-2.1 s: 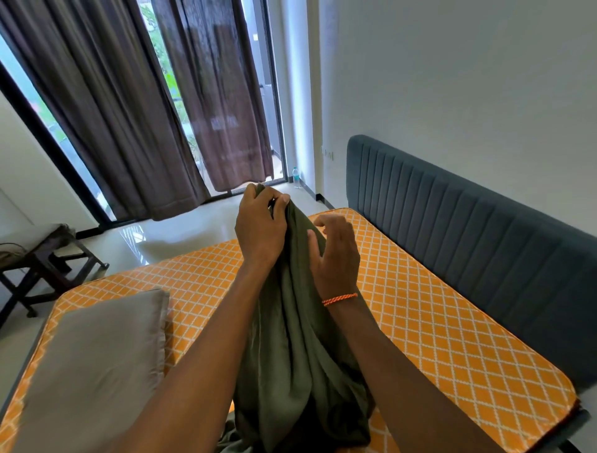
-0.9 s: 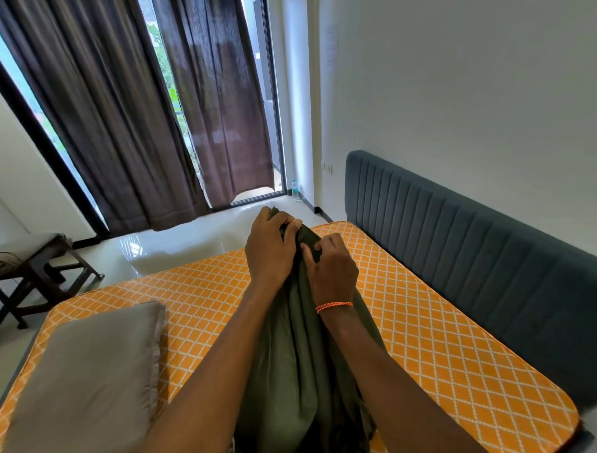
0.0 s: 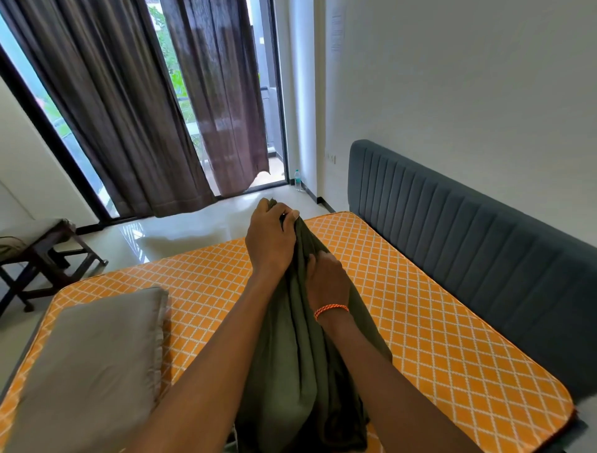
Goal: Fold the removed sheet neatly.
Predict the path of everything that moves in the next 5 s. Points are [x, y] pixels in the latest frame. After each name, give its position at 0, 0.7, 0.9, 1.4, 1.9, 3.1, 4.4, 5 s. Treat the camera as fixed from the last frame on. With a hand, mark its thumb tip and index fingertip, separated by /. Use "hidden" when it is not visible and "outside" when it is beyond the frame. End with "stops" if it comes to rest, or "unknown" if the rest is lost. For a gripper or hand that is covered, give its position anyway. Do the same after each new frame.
olive green bed sheet: [298, 350] [304, 361] [302, 344] [282, 298] [288, 307] [297, 382] [285, 385] [294, 361]
left hand: [289, 210]/[291, 218] [275, 219]/[276, 227] [254, 189]/[258, 196] [189, 104]/[189, 116] [152, 202]/[155, 203] [277, 277]/[281, 279] [215, 262]/[221, 270] [223, 243]/[226, 256]
right hand: [313, 254]/[312, 265] [340, 315]/[340, 328] [356, 293]/[351, 296] [359, 292]/[355, 295] [352, 239]/[356, 254] [324, 314]/[341, 324] [357, 297]/[366, 280] [376, 235]/[369, 235]

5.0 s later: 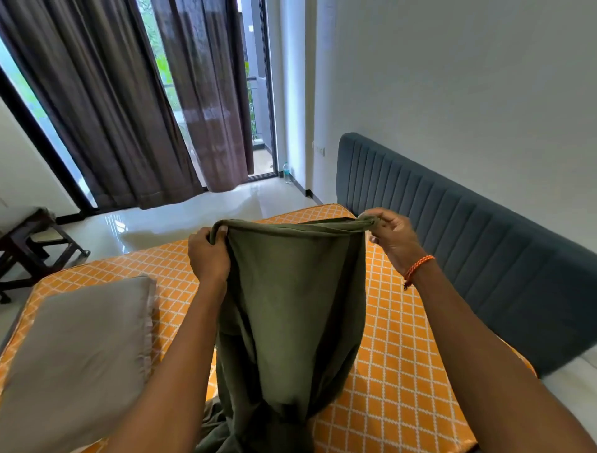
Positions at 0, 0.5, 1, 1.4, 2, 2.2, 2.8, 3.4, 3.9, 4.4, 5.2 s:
olive green bed sheet: [287, 336] [294, 328] [300, 332] [299, 330] [292, 343] [292, 341] [301, 325] [301, 321] [306, 316] [301, 312] [302, 311]
left hand: [218, 226]/[221, 239] [226, 217]/[229, 229] [244, 224]/[239, 236] [234, 225]/[231, 239] [233, 228]/[229, 241] [233, 229]/[229, 242] [237, 223]/[234, 236] [238, 225]/[235, 241] [242, 228]/[240, 243] [241, 236]/[238, 251] [246, 240]/[246, 247]
right hand: [366, 218]/[359, 218] [357, 256]/[366, 255] [374, 249]/[394, 239] [375, 218]/[370, 222] [380, 285]/[385, 276] [379, 283]/[360, 261] [389, 216]/[368, 215] [377, 213]/[378, 227] [363, 234]/[371, 237] [361, 198]/[370, 217] [378, 223]/[390, 228]

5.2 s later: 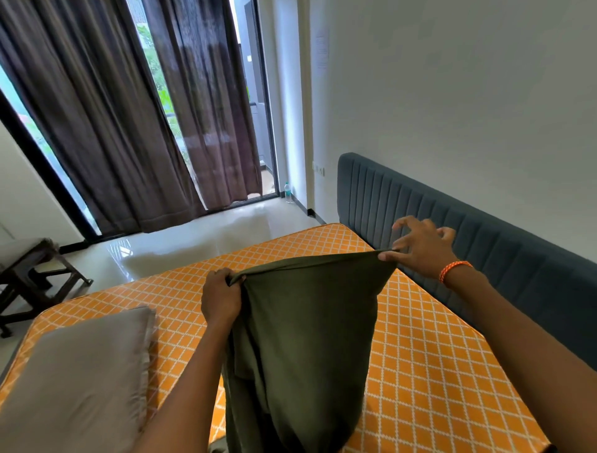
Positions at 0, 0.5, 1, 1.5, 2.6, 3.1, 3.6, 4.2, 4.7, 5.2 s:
olive green bed sheet: [300, 353] [309, 349] [313, 371] [290, 412] outside outside [269, 413] [286, 422] [282, 417] [279, 426]
left hand: [240, 275]/[240, 283] [252, 277]/[254, 283] [197, 311]/[206, 292] [253, 340]/[239, 329] outside/[268, 449] outside/[279, 444] [292, 432]/[294, 433] outside outside outside
right hand: [378, 254]/[391, 259] [391, 244]/[399, 252] [426, 267]/[427, 267] [346, 310]/[346, 310] [269, 446]/[272, 443] [294, 444]/[284, 437] [310, 393]/[305, 400] [330, 397]/[334, 399] [302, 380]/[310, 362] [338, 374]/[339, 372]

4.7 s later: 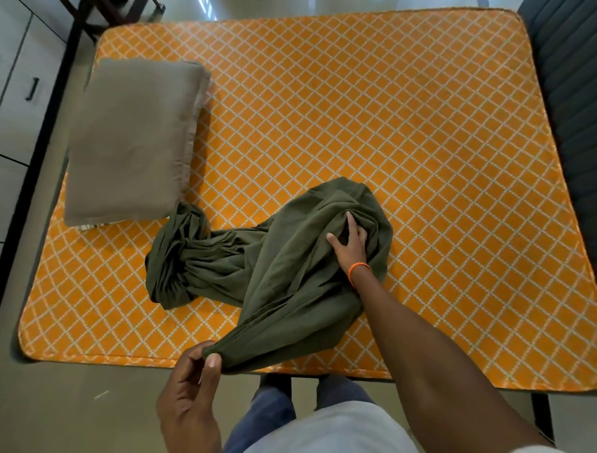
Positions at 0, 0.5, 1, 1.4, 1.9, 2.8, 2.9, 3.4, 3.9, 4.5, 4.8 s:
olive green bed sheet: [282, 271] [281, 269] [280, 266] [277, 264] [279, 270] [278, 265] [278, 264] [275, 267] [267, 280] [254, 286] [231, 298]
left hand: [213, 356]/[218, 349] [199, 348]/[203, 342] [197, 341]/[201, 334] [207, 332]/[210, 327] [195, 338]/[197, 332] [194, 341]/[196, 336] [194, 340]/[196, 335] [195, 338]/[197, 334] [174, 319]/[175, 314] [65, 155]/[82, 147] [49, 146]/[51, 143]
right hand: [328, 232]/[348, 216] [374, 240]/[377, 237] [378, 245]/[376, 236] [383, 231]/[378, 227] [389, 223]/[385, 218] [374, 234]/[383, 240] [367, 233]/[375, 245] [382, 233]/[381, 242] [427, 235]/[421, 226] outside [523, 281]/[519, 269]

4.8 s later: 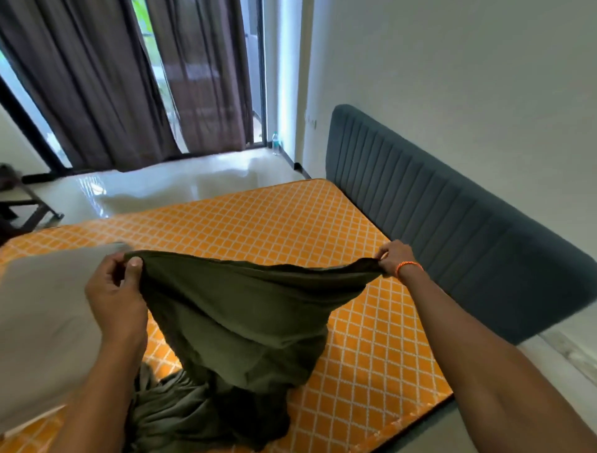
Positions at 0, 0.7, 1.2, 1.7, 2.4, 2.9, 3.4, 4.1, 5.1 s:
olive green bed sheet: [241, 341] [252, 343] [254, 349] [234, 356] [223, 355] [225, 366] [240, 311] [256, 219] [231, 177]
left hand: [136, 258]/[142, 254] [161, 318]/[168, 317] [193, 315]/[196, 315] [179, 301]/[178, 302] [135, 287]/[134, 288] [129, 282]/[131, 283] [115, 205]/[115, 203] [71, 78]/[80, 82] outside
right hand: [384, 272]/[378, 266] [311, 395]/[303, 398] outside/[288, 441] [287, 416]/[293, 392] [329, 388]/[328, 384] [377, 336]/[378, 338] [417, 240]/[422, 246] [444, 134]/[462, 130] [477, 56]/[490, 72]

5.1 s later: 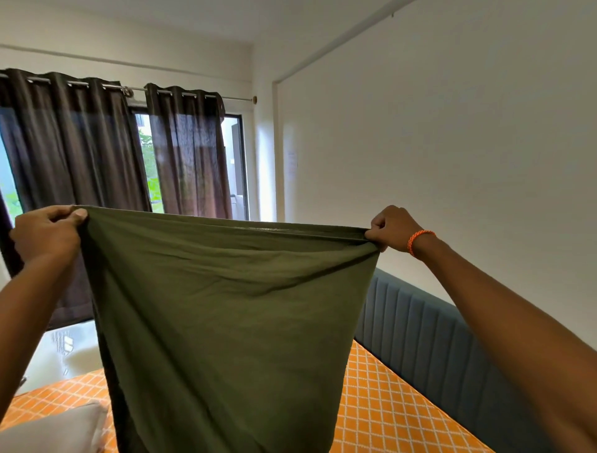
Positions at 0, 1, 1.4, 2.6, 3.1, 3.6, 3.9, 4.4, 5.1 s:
olive green bed sheet: [229, 322] [286, 347] [303, 356] [299, 349] [305, 349] [292, 320] [275, 295] [266, 220] [266, 148]
left hand: [85, 212]/[78, 212] [134, 210]/[129, 212] unknown
right hand: [371, 234]/[381, 241] [441, 278]/[437, 291] [449, 298]/[440, 302] [420, 280]/[420, 288] [426, 280]/[422, 276] [391, 224]/[381, 220] [374, 195]/[367, 198] [362, 123]/[356, 123] outside

